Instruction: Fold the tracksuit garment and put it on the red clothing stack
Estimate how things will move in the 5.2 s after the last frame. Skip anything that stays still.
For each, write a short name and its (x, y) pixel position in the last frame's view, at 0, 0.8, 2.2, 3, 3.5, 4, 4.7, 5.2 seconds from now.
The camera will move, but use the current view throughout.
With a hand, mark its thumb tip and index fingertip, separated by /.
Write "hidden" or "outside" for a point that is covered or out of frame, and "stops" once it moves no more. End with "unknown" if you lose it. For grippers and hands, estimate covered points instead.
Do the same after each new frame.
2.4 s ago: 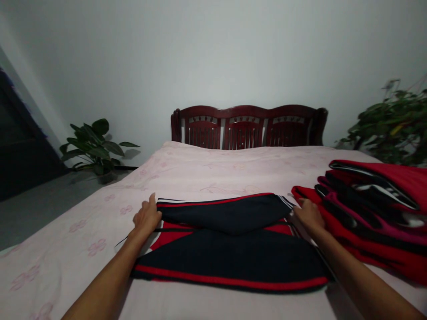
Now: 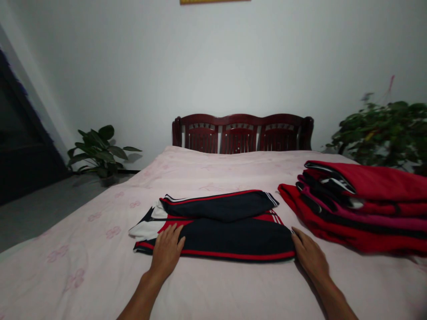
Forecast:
red and navy tracksuit jacket: (217, 227) (217, 227) (210, 227) (213, 227) (215, 229) (214, 226) (205, 228) (195, 228)
right hand: (294, 234)/(292, 228) (294, 234)/(292, 228) (295, 234)/(292, 228) (274, 208)/(273, 201) (258, 204)/(259, 199) unknown

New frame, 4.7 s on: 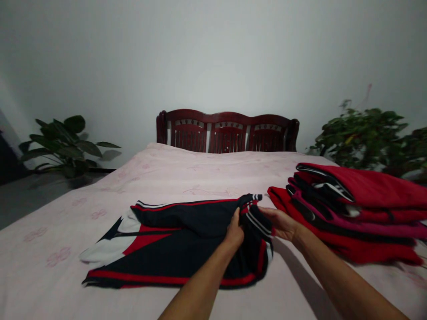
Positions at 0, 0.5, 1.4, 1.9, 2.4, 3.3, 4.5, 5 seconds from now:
red and navy tracksuit jacket: (187, 242) (175, 243) (170, 239) (173, 242) (224, 251) (190, 251) (290, 169) (327, 174)
left hand: (250, 220)/(245, 206) (166, 222)/(171, 211) (143, 236)/(154, 227) (192, 232)/(188, 218) (212, 225)/(225, 218) (190, 263)/(191, 240) (155, 248)/(152, 239) unknown
right hand: (256, 210)/(249, 215) (185, 228)/(184, 215) (182, 270)/(176, 258) (207, 228)/(200, 227) (226, 203)/(221, 199) (196, 223)/(198, 211) (320, 165)/(316, 158) unknown

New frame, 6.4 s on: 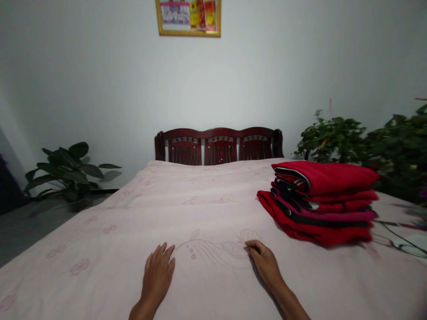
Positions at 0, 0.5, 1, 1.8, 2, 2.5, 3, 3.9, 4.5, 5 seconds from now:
red and navy tracksuit jacket: (323, 179) (323, 179) (323, 179) (323, 179) (323, 179) (323, 179) (323, 179) (323, 179) (325, 177) (294, 193)
right hand: (251, 249)/(245, 245) (249, 249)/(243, 246) (248, 250)/(243, 248) (248, 250)/(242, 249) (248, 251)/(242, 249) (248, 251)/(242, 249) (248, 252)/(242, 250) (293, 188)/(301, 167) (302, 178)/(303, 176) (257, 181)/(259, 176)

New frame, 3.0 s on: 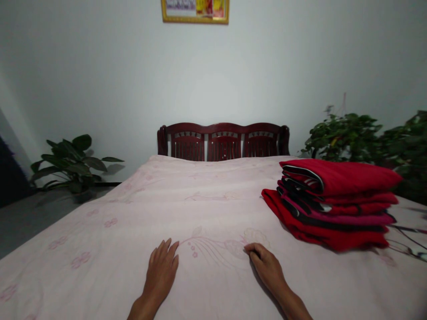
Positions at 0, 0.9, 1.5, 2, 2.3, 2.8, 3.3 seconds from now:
red and navy tracksuit jacket: (338, 178) (338, 178) (341, 177) (309, 194) (222, 252) (223, 252) (201, 275)
left hand: (173, 257)/(176, 244) (173, 256)/(178, 243) (173, 256)/(178, 243) (173, 255)/(178, 243) (173, 254)/(177, 242) (174, 250)/(175, 238) (164, 237)/(164, 225)
right hand: (252, 252)/(245, 250) (304, 188)/(315, 166) (314, 177)/(315, 176) (266, 179)/(268, 174) (220, 212)/(218, 202) (234, 222)/(238, 224) (216, 228)/(209, 222)

